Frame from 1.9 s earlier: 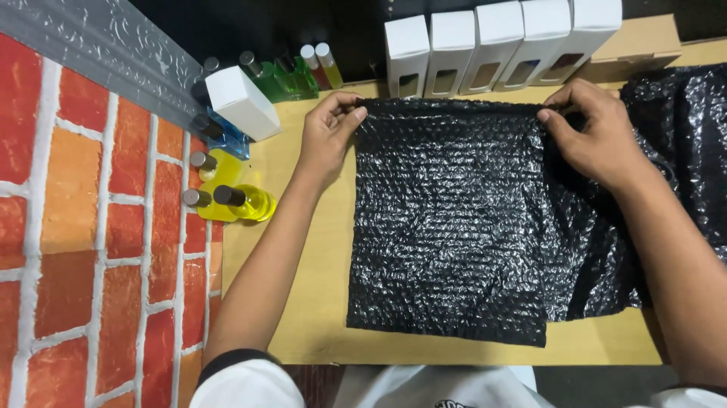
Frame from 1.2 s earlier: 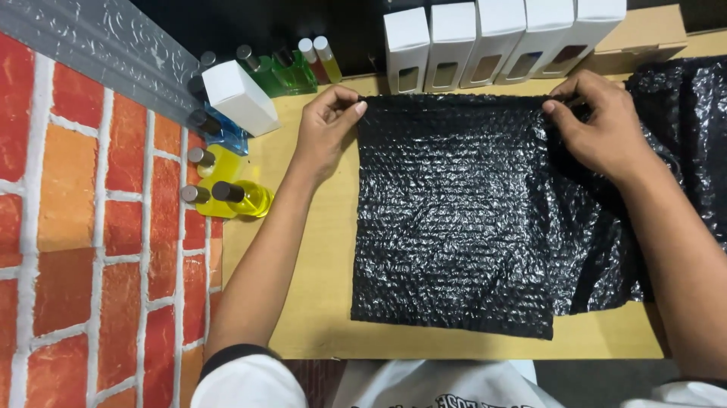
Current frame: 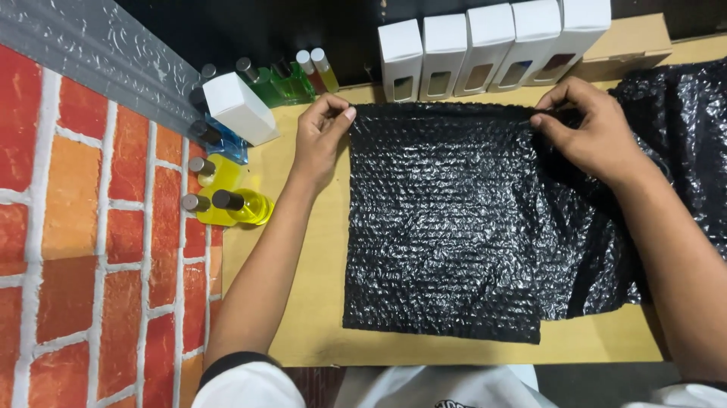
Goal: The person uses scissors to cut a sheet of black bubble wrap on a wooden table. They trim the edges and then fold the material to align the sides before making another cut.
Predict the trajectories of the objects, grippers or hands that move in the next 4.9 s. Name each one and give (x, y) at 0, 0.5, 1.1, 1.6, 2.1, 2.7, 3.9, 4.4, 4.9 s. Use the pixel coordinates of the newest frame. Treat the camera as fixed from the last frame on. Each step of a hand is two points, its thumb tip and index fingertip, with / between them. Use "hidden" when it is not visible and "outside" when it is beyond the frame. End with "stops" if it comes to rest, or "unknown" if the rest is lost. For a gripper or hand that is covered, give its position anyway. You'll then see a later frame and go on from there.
left hand: (353, 110)/(350, 114) (352, 109)/(350, 114) (351, 109)/(348, 117) (352, 110)/(347, 116) (351, 111)/(346, 118) (351, 108)/(346, 114) (346, 124)/(342, 128) (349, 129)/(345, 132) (347, 125)/(343, 118)
right hand: (534, 120)/(544, 112) (538, 116)/(545, 111) (536, 113)/(541, 112) (536, 114)/(542, 115) (534, 118)/(540, 118) (530, 118)/(539, 119) (511, 99)/(515, 103) (509, 119)/(518, 117) (510, 112)/(514, 108)

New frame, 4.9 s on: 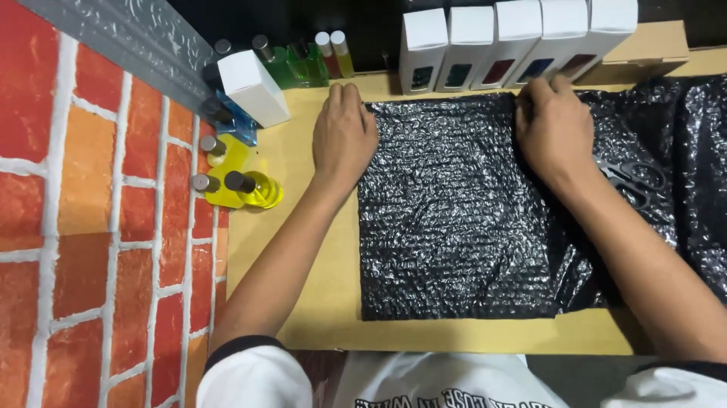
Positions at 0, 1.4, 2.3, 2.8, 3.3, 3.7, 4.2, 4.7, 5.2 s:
left hand: (362, 108)/(359, 100) (367, 109)/(361, 99) (365, 113)/(366, 101) (442, 152)/(428, 109) (440, 157)/(429, 110) (439, 157)/(429, 109) (439, 161)/(427, 113) (442, 161)/(415, 116) (442, 158)/(413, 110)
right hand: (525, 105)/(529, 101) (529, 103)/(542, 88) (508, 132)/(524, 97) (475, 162)/(499, 117) (479, 157)/(506, 114) (487, 155)/(514, 113) stops

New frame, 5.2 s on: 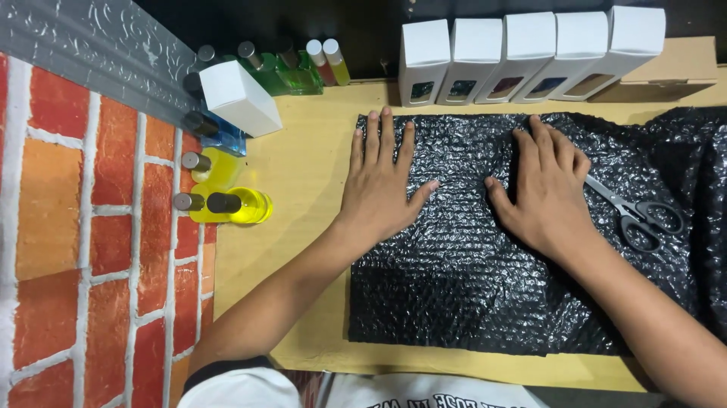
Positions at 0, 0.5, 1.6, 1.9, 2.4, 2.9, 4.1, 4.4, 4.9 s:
left hand: (438, 182)/(409, 127) (439, 179)/(409, 124) (433, 174)/(406, 123) (434, 175)/(404, 124) (430, 170)/(408, 124) (425, 171)/(409, 125) (416, 169)/(412, 124) (408, 169)/(407, 116) (404, 174)/(411, 146)

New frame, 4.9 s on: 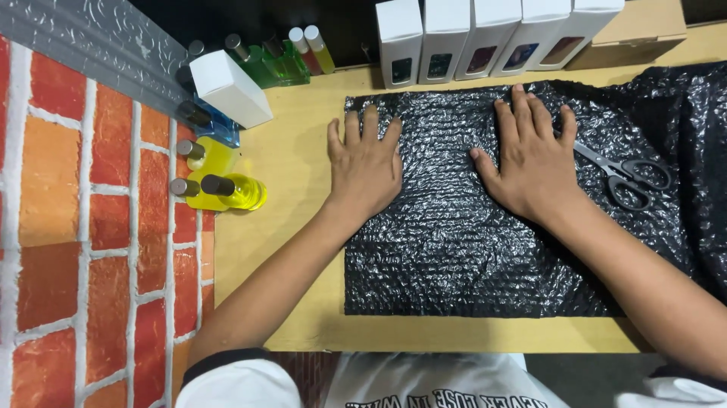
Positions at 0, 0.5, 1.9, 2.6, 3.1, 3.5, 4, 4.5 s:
left hand: (393, 152)/(398, 125) (392, 147)/(397, 126) (398, 151)/(396, 126) (387, 134)/(389, 119) (421, 153)/(432, 152) (425, 161)/(434, 149) (430, 164)/(436, 149) (428, 210)/(434, 189)
right hand: (471, 150)/(501, 106) (472, 147)/(501, 106) (509, 118)/(510, 94) (471, 160)/(464, 143) (467, 162)/(462, 139) (450, 206)/(447, 194) (449, 219)/(442, 204) (460, 226)/(444, 208)

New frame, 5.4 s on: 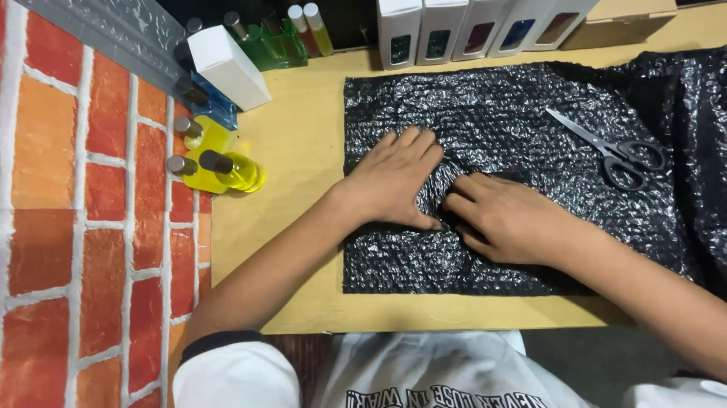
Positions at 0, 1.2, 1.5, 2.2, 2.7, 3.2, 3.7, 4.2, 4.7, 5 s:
long sheet of black bubble wrap: (630, 193) (630, 193) (630, 193) (630, 193) (615, 174) (629, 173) stops
black-handled scissors: (605, 148) (605, 148) (605, 148) (607, 153) (604, 134) (601, 132) (531, 184) (505, 202) (515, 204) (509, 197)
left hand: (437, 229)/(434, 165) (429, 262)/(436, 199) (429, 265)/(437, 199) (432, 265)/(439, 200) (441, 259)/(444, 195) (442, 257)/(445, 196) (442, 256)/(442, 198) (453, 252)/(445, 204) (509, 294)/(547, 260) (506, 303)/(540, 263)
right hand: (463, 233)/(451, 208) (484, 262)/(464, 217) (546, 176)/(552, 141) (622, 168)/(626, 128) (617, 147)/(621, 115) (617, 152)/(609, 110) (525, 194)/(499, 163) (491, 209)/(471, 189) (492, 210)/(476, 189) (494, 201)/(473, 186)

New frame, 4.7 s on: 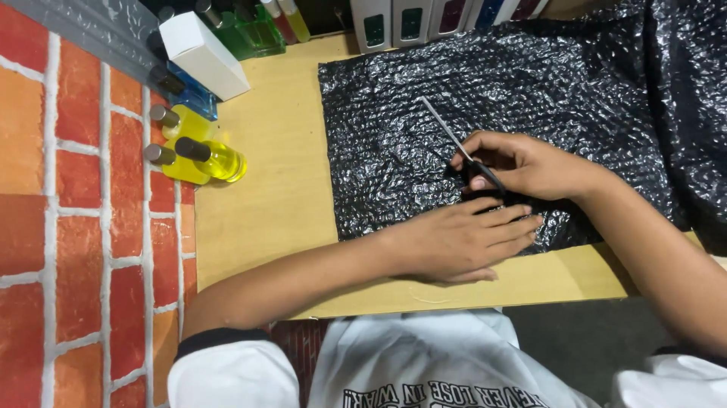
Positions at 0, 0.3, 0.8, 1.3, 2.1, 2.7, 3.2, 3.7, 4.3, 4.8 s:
square piece of black bubble wrap: (425, 151) (424, 155) (422, 155) (419, 159) (427, 158) (427, 157) (441, 162) stops
long sheet of black bubble wrap: (613, 127) (613, 127) (613, 127) (613, 127) (613, 127) (620, 157) (643, 185) (655, 189) (649, 193) (645, 191)
black-handled scissors: (470, 162) (470, 160) (470, 159) (470, 155) (526, 129) (601, 238) (596, 304) (577, 297) (567, 283) (561, 280)
left hand: (495, 272)/(530, 234) (493, 283)/(526, 240) (498, 292)/(532, 237) (511, 259)/(542, 227) (485, 268)/(526, 243) (484, 269)/(526, 244) (489, 268)/(532, 240) stops
right hand: (472, 188)/(455, 169) (474, 180)/(453, 167) (476, 180)/(457, 166) (479, 175)/(460, 162) (527, 150)/(505, 137) (638, 264)/(573, 258) (616, 332)/(579, 332) (571, 310)/(547, 306) (560, 296)/(539, 289) (555, 293)/(536, 286)

